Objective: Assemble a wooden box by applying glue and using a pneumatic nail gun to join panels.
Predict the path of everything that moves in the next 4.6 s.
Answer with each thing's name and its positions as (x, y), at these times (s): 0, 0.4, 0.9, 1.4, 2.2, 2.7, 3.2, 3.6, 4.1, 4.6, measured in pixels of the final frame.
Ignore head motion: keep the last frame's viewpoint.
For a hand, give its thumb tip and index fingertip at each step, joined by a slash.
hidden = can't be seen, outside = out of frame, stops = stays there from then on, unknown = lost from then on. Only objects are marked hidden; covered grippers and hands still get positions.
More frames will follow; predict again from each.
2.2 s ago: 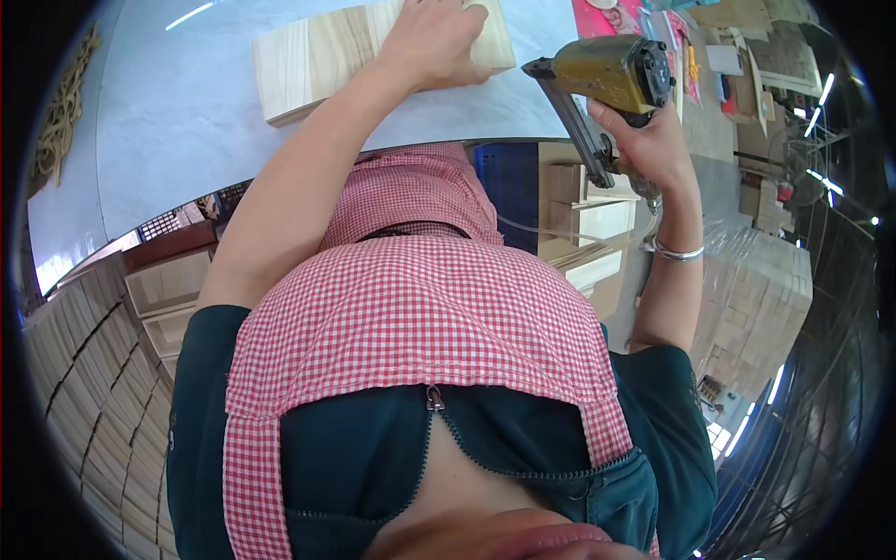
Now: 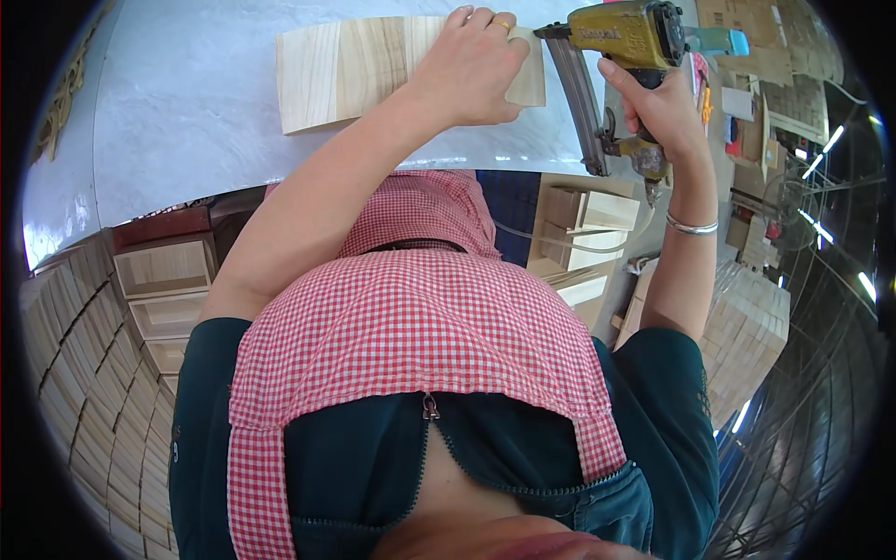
yellow pneumatic nail gun: (623, 42) (636, 54) (614, 100) (608, 106) (515, 106) (500, 111) (489, 52) (486, 20) outside outside
light wooden box: (406, 70) (420, 64) (447, 53) (454, 57) (442, 43) (437, 43) (426, 60) stops
left hand: (501, 85)/(504, 43) (394, 115)/(384, 55) (406, 90)/(395, 53) (405, 92)/(390, 57) (377, 122)/(368, 68) (379, 123)/(373, 46) (341, 107)/(313, 33) (319, 99)/(282, 34) (313, 95)/(270, 31) (363, 90)/outside
right hand: (602, 64)/(622, 102) (617, 79)/(630, 114) (593, 126)/(609, 144) (582, 132)/(592, 150) (490, 164)/(509, 146) (469, 160)/(492, 161) (463, 117)/(489, 91) (464, 80)/(493, 58) (459, 32)/(493, 28) (561, 14)/(588, 36)

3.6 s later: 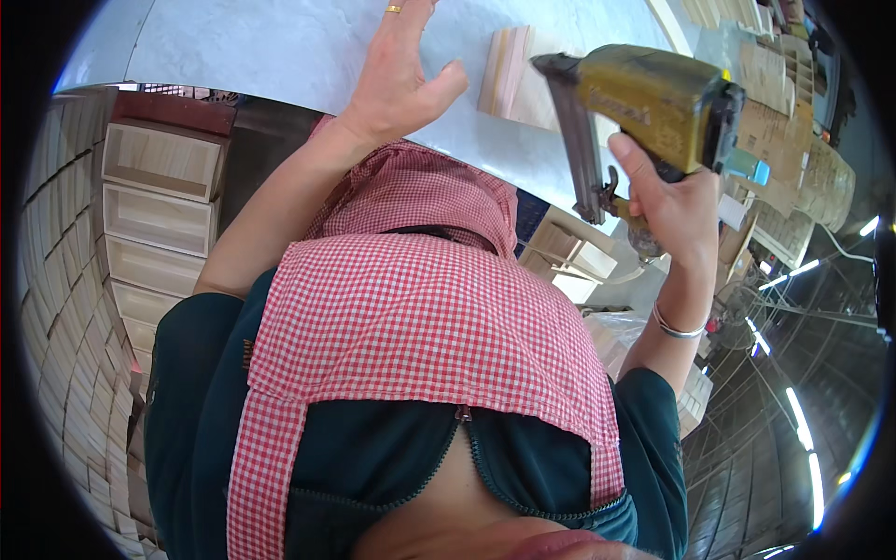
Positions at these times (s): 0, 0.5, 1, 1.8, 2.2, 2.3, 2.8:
yellow pneumatic nail gun: (647, 109) (656, 76) (706, 110) (692, 120) (686, 124) (703, 137) (658, 194)
light wooden box: (539, 87) (539, 87) (539, 87) (583, 99) (582, 100) (586, 100) outside
left hand: (453, 68)/outside (457, 63)/outside (514, 91)/(560, 9) (565, 111)/(591, 85) (570, 115)/(592, 89) (571, 113)/(591, 87) (316, 13)/outside
right hand: (612, 144)/(628, 133) (626, 105)/(636, 109) (681, 126)/(684, 146) (671, 136)/(674, 159) (669, 144)/(669, 160) (682, 150)/(679, 165) (646, 212)/(664, 206)

